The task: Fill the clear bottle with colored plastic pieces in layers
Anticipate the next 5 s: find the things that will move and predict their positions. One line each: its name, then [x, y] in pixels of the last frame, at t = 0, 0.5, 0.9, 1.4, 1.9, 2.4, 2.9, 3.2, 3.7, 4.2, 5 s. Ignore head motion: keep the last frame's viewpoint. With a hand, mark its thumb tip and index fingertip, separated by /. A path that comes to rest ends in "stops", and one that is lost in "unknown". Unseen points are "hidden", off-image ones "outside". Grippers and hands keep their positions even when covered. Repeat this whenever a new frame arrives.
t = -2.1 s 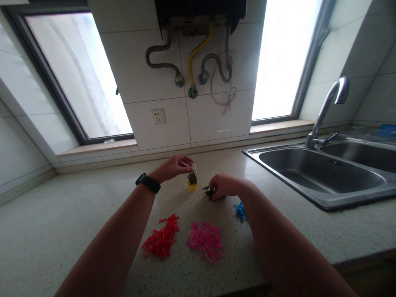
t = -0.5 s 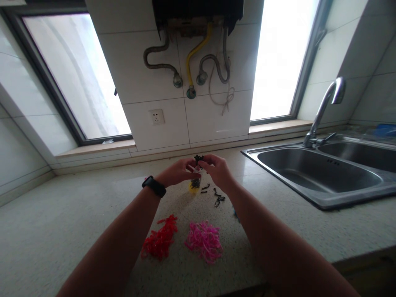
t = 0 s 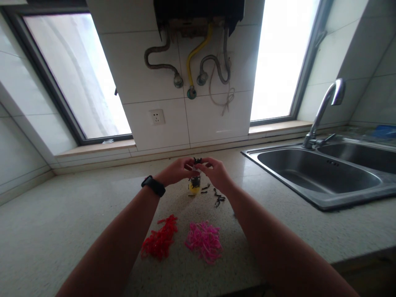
clear bottle: [196, 181] [195, 181] [195, 181] [196, 181] [196, 175] [201, 168] [200, 170] [200, 171] [195, 175] [197, 174] [192, 172]
black plastic piece: hidden [186, 191] [186, 191] [186, 191] [186, 191] [187, 191] [187, 192] [187, 191] [188, 157] hidden hidden
left hand: [201, 175]/[199, 170] [201, 174]/[200, 169] [199, 174]/[200, 167] [199, 174]/[199, 167] [198, 168]/[197, 162] [188, 191]/[186, 186] [186, 193]/[186, 193] [185, 192]/[184, 193] [190, 160]/[189, 160] [191, 160]/[192, 161] [193, 165]/[191, 161]
right hand: [197, 165]/[197, 164] [197, 165]/[197, 164] [198, 164]/[198, 161] [200, 162]/[199, 161] [194, 178]/[194, 170] [199, 173]/[201, 167] [199, 175]/[200, 168] [198, 176]/[199, 170] [194, 181]/[195, 174] [195, 180]/[196, 172] [212, 190]/[207, 181]

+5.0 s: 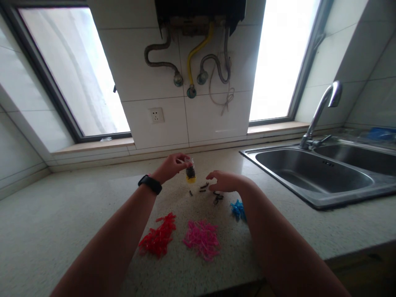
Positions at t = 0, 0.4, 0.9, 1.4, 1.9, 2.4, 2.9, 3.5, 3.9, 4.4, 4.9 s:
clear bottle: [191, 171] [190, 172] [189, 171] [190, 171] [191, 172] [195, 174] [201, 177] [200, 176] [200, 176] [200, 172] [206, 164]
small cluster of black plastic pieces: [218, 197] [218, 197] [218, 198] [216, 200] [211, 180] [206, 158] [200, 157] hidden hidden hidden hidden
left hand: [192, 164]/[190, 160] [192, 164]/[190, 161] [192, 164]/[189, 161] [192, 164]/[190, 161] [193, 165]/[191, 162] [198, 167]/[196, 163] [205, 171]/[204, 167] [204, 169]/[202, 165] [203, 168]/[202, 163] [200, 167]/[201, 162] [189, 193]/[190, 191]
right hand: [210, 188]/[206, 180] [214, 191]/[205, 189] [215, 197]/[213, 195] [218, 205]/[215, 199] [219, 199]/[216, 199] [206, 159]/[206, 159] [201, 159]/[201, 159] [202, 159]/[201, 161] [206, 159]/[203, 160] [197, 178]/[198, 171] [202, 169]/[205, 164]

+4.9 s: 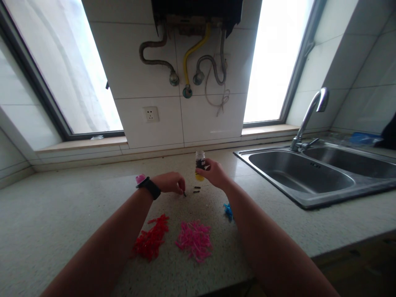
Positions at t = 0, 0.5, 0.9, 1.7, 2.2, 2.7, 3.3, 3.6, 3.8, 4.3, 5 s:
clear bottle: [200, 165] [201, 164] [201, 164] [199, 165] [199, 168] [196, 172] [196, 172] [196, 171] [195, 170] [195, 175] [194, 165]
few black plastic pieces: [197, 190] [197, 190] [197, 190] [195, 192] [185, 161] [188, 161] hidden hidden hidden hidden hidden
left hand: [183, 194]/[184, 192] [192, 188]/[190, 189] [196, 194]/[197, 186] [193, 192]/[192, 192] [184, 163]/[182, 164] [185, 161]/[186, 161] [189, 163]/[191, 163] [186, 159]/[189, 157] [182, 156]/[186, 155] [182, 157]/[185, 156] [192, 179]/[192, 175]
right hand: [196, 170]/[199, 164] [198, 168]/[200, 163] [197, 169]/[199, 164] [196, 170]/[199, 165] [196, 174]/[199, 168] [194, 178]/[197, 171] [194, 179]/[196, 171] [193, 177]/[195, 170] [192, 175]/[193, 170] [193, 180]/[194, 175] [193, 170]/[203, 157]

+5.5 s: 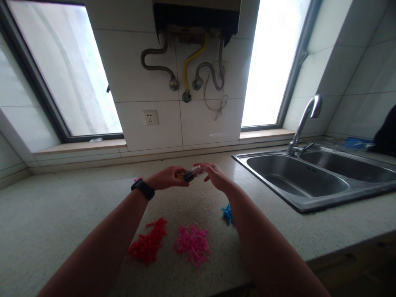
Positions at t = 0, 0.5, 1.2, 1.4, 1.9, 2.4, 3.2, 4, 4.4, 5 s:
clear bottle: [190, 175] [188, 178] [190, 167] [188, 169] [148, 186] [144, 190] [147, 191] [148, 193] [149, 196] [150, 197]
bunch of red plastic pieces: hidden hidden hidden hidden hidden [156, 226] [156, 227] [161, 191] [165, 181] [160, 186]
left hand: [189, 185]/[190, 178] [189, 191]/[190, 182] [190, 181]/[192, 172] [190, 186]/[193, 174] [153, 196]/[154, 186] [149, 199]/[149, 189] [151, 201]/[151, 192] [152, 202]/[151, 191] [152, 205]/[151, 191] [153, 206]/[153, 192]
right hand: [201, 165]/[193, 167] [196, 169]/[191, 177] [191, 173]/[192, 164] [187, 178]/[189, 169] [176, 192]/[175, 187] [161, 224]/[154, 215] [159, 234]/[155, 232] [164, 193]/[165, 192] [168, 184]/[169, 183] [165, 189]/[162, 188]

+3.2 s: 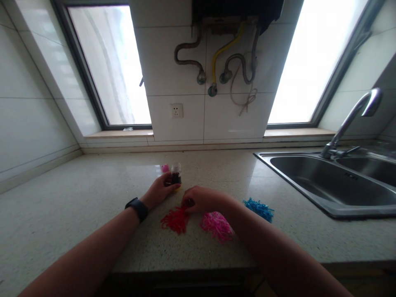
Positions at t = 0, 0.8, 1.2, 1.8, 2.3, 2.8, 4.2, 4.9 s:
bunch of red plastic pieces: [185, 207] [190, 178] [193, 169] [190, 173] [189, 176] [186, 178] [178, 172] [177, 172]
right hand: [187, 213]/[184, 211] [193, 180]/[193, 179] [197, 172]/[196, 171] [194, 176]/[191, 175] [191, 176]/[189, 176] [192, 173]/[188, 172] [204, 186]/[203, 188] [200, 185]/[199, 186]

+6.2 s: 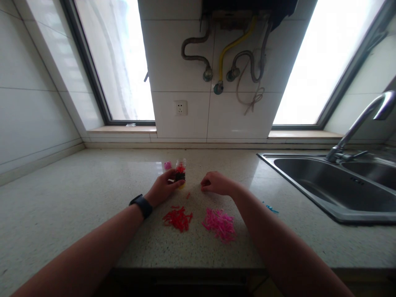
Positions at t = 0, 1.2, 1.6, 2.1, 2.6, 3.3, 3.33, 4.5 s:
clear bottle: [181, 173] [179, 172] [179, 172] [179, 172] [190, 170] [201, 165] [201, 165] [194, 178]
bunch of red plastic pieces: [181, 169] [179, 168] [179, 168] [179, 167] [190, 166] [201, 161] [201, 161] [190, 176]
few red plastic pieces: [204, 191] [194, 195] [193, 195] [190, 198] [190, 198] [193, 199] [193, 199] [182, 167]
left hand: [183, 182]/[182, 175] [183, 181]/[181, 174] [183, 181]/[181, 174] [183, 180]/[181, 174] [188, 177]/[190, 173] [192, 200]/[192, 198] [192, 199]/[192, 198] [181, 168]/[183, 166]
right hand: [204, 190]/[203, 190] [198, 195]/[195, 191] [198, 196]/[196, 197] [191, 192]/[189, 191] [189, 185]/[192, 172] [200, 179]/[203, 167] [200, 179]/[203, 167] [199, 189]/[194, 176]

